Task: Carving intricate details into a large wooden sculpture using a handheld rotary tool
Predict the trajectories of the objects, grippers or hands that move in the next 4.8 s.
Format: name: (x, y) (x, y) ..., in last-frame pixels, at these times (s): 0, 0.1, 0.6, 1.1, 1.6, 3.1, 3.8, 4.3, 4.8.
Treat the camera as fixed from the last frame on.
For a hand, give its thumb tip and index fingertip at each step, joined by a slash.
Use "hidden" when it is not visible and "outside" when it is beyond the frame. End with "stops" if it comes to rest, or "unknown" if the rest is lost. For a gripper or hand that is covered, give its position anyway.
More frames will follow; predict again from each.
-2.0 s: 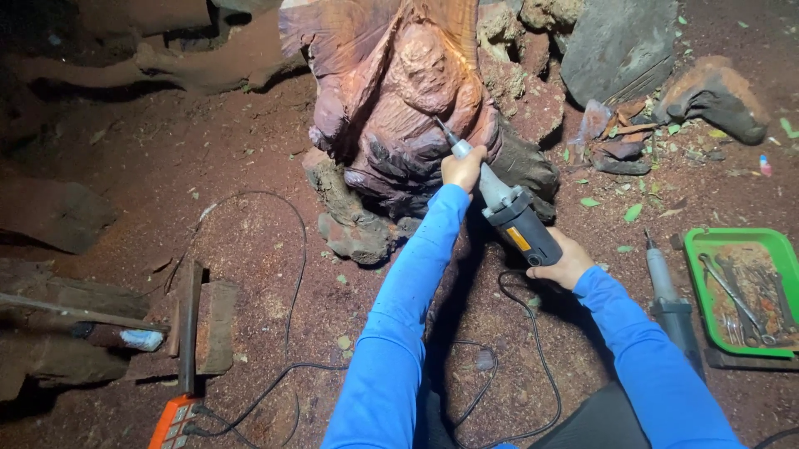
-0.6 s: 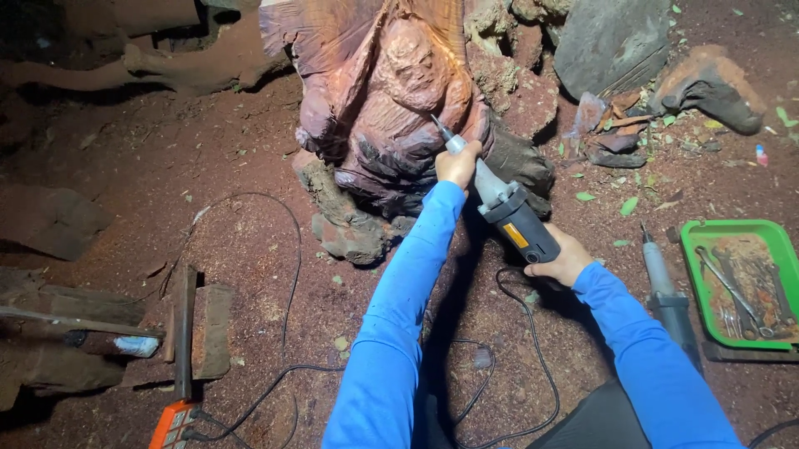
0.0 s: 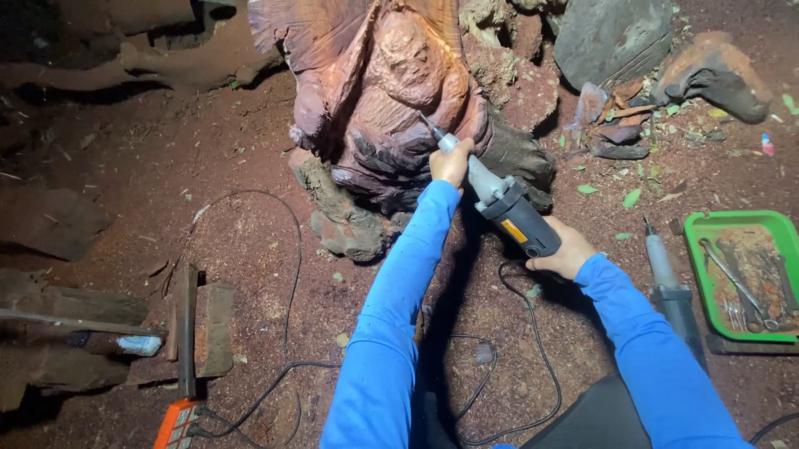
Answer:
gray and black rotary grinder with orange label: (502, 202) (501, 202) (502, 201) (502, 201) (499, 205) (481, 209) stops
left hand: (476, 146)/(462, 148) (472, 149)/(459, 152) (477, 143)/(462, 148) (477, 146)/(462, 150) (467, 154)/(455, 158) (454, 159)/(440, 161) stops
right hand: (524, 266)/(531, 224) (523, 265)/(529, 221) (523, 264)/(530, 223) (524, 265)/(530, 224) (522, 268)/(527, 224) (505, 272)/(510, 231) (501, 273)/(508, 232) stops

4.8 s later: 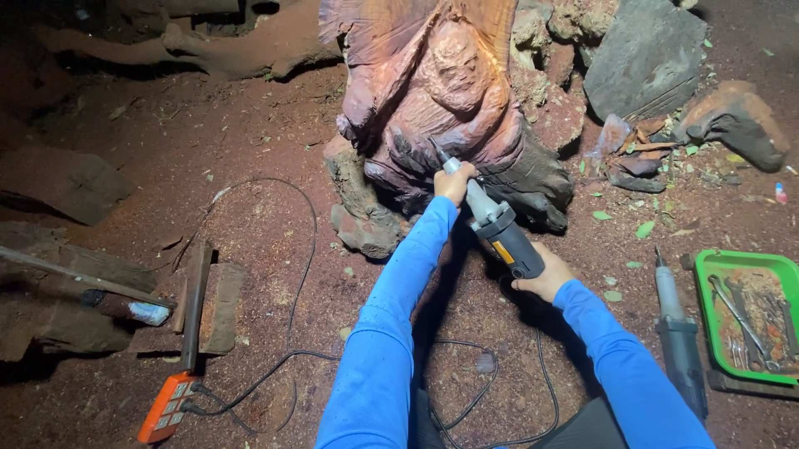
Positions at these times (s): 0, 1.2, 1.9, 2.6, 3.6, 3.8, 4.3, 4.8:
gray and black rotary grinder with orange label: (494, 222) (499, 234) (501, 238) (501, 237) (500, 235) (497, 234) (497, 230) (498, 226)
left hand: (479, 170)/(467, 170) (493, 176)/(481, 173) (496, 180)/(482, 175) (497, 179)/(482, 175) (495, 179)/(483, 177) (490, 177)/(481, 176) (484, 176)/(474, 173) (487, 170)/(477, 172)
right hand: (508, 283)/(519, 247) (509, 302)/(519, 278) (507, 310)/(518, 285) (514, 305)/(526, 279) (510, 304)/(524, 276) (507, 301)/(521, 272) (508, 294)/(522, 262) (507, 288)/(521, 257)

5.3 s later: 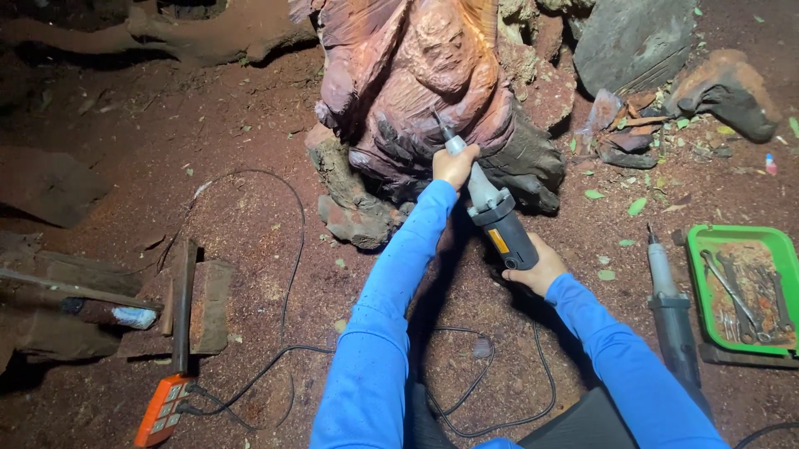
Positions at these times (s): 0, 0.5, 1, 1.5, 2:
gray and black rotary grinder with orange label: (492, 210) (493, 212) (494, 213) (496, 218) (471, 217)
left hand: (478, 152)/(467, 153) (480, 154)/(467, 155) (482, 155)/(468, 157) (497, 155)/(482, 157) (457, 157)/(444, 160)
right hand: (502, 274)/(515, 239) (502, 275)/(516, 240) (503, 275)/(514, 239) (493, 285)/(511, 253) (487, 290)/(500, 255)

